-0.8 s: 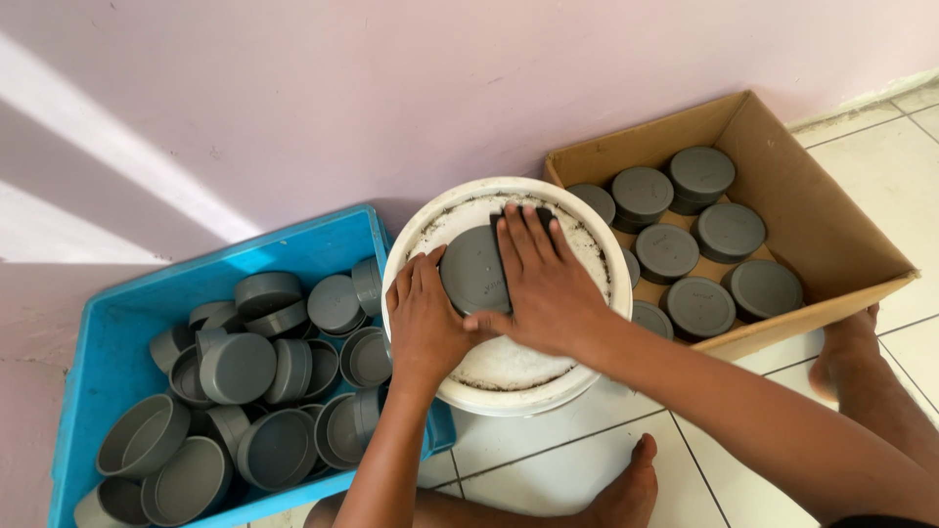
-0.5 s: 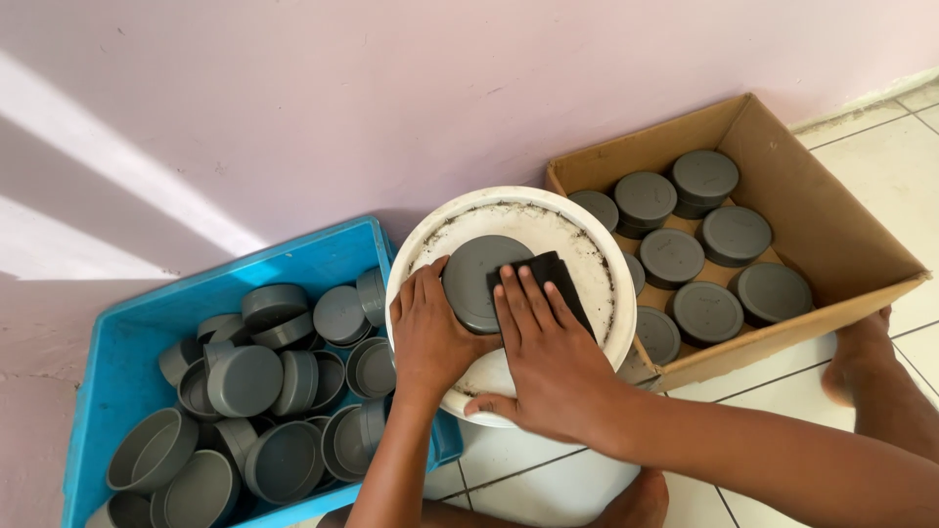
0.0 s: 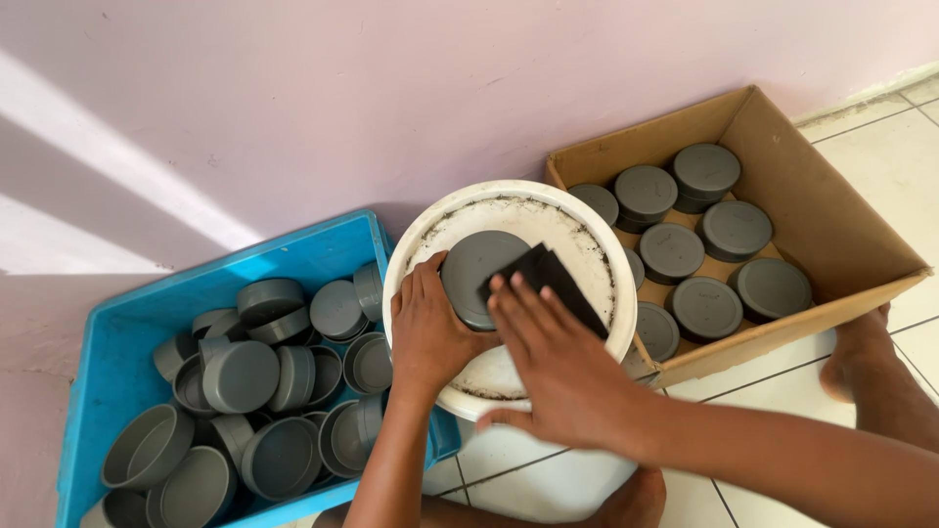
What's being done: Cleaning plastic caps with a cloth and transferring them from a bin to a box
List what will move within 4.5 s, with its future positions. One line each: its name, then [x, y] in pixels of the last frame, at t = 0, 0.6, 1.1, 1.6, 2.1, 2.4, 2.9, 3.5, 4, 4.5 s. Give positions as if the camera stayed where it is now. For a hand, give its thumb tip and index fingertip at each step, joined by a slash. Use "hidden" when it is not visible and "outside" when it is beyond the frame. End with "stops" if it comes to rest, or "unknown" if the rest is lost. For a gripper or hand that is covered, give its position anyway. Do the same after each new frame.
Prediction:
black cloth: [543, 290] [508, 330] [514, 306] [530, 286] [522, 258] [522, 269] [488, 251] [487, 236] [498, 251] [504, 273]
left hand: [506, 326]/[446, 259] [474, 310]/[446, 259] [504, 326]/[469, 249] [513, 338]/[466, 246] [517, 338]/[448, 249] [512, 336]/[448, 255] [498, 325]/[446, 264] [508, 331]/[449, 263] stops
right hand: [474, 420]/[493, 297] [477, 418]/[469, 318] [485, 374]/[476, 305] [499, 324]/[500, 268] [503, 283]/[495, 241] [498, 305]/[498, 252] [470, 286]/[454, 246] [468, 270]/[454, 230] [485, 293]/[458, 254] [496, 298]/[466, 269]

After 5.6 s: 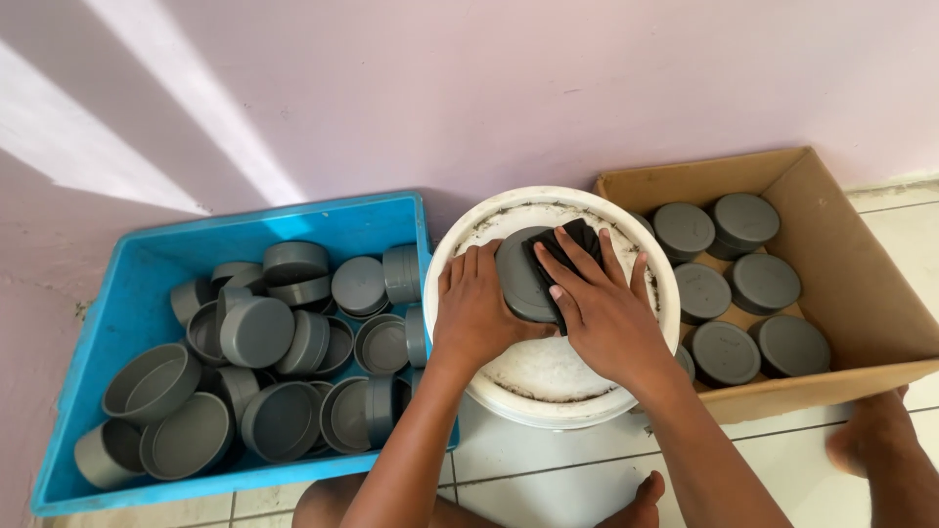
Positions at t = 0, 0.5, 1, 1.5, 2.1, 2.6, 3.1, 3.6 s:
black cloth: [566, 264] [538, 256] [562, 262] [550, 271] [554, 256] [546, 276] [551, 285] [557, 293]
left hand: [561, 332]/[502, 247] [561, 333]/[500, 251] [558, 331]/[501, 247] [553, 333]/[500, 249] [560, 335]/[502, 247] [546, 330]/[499, 248] [540, 322]/[497, 246] [521, 314]/[495, 246]
right hand: [556, 286]/[535, 250] [534, 288]/[505, 261] [546, 296]/[525, 271] [550, 307]/[516, 276] [554, 301]/[521, 271] [542, 322]/[510, 289] [533, 335]/[506, 287] [521, 346]/[511, 284]

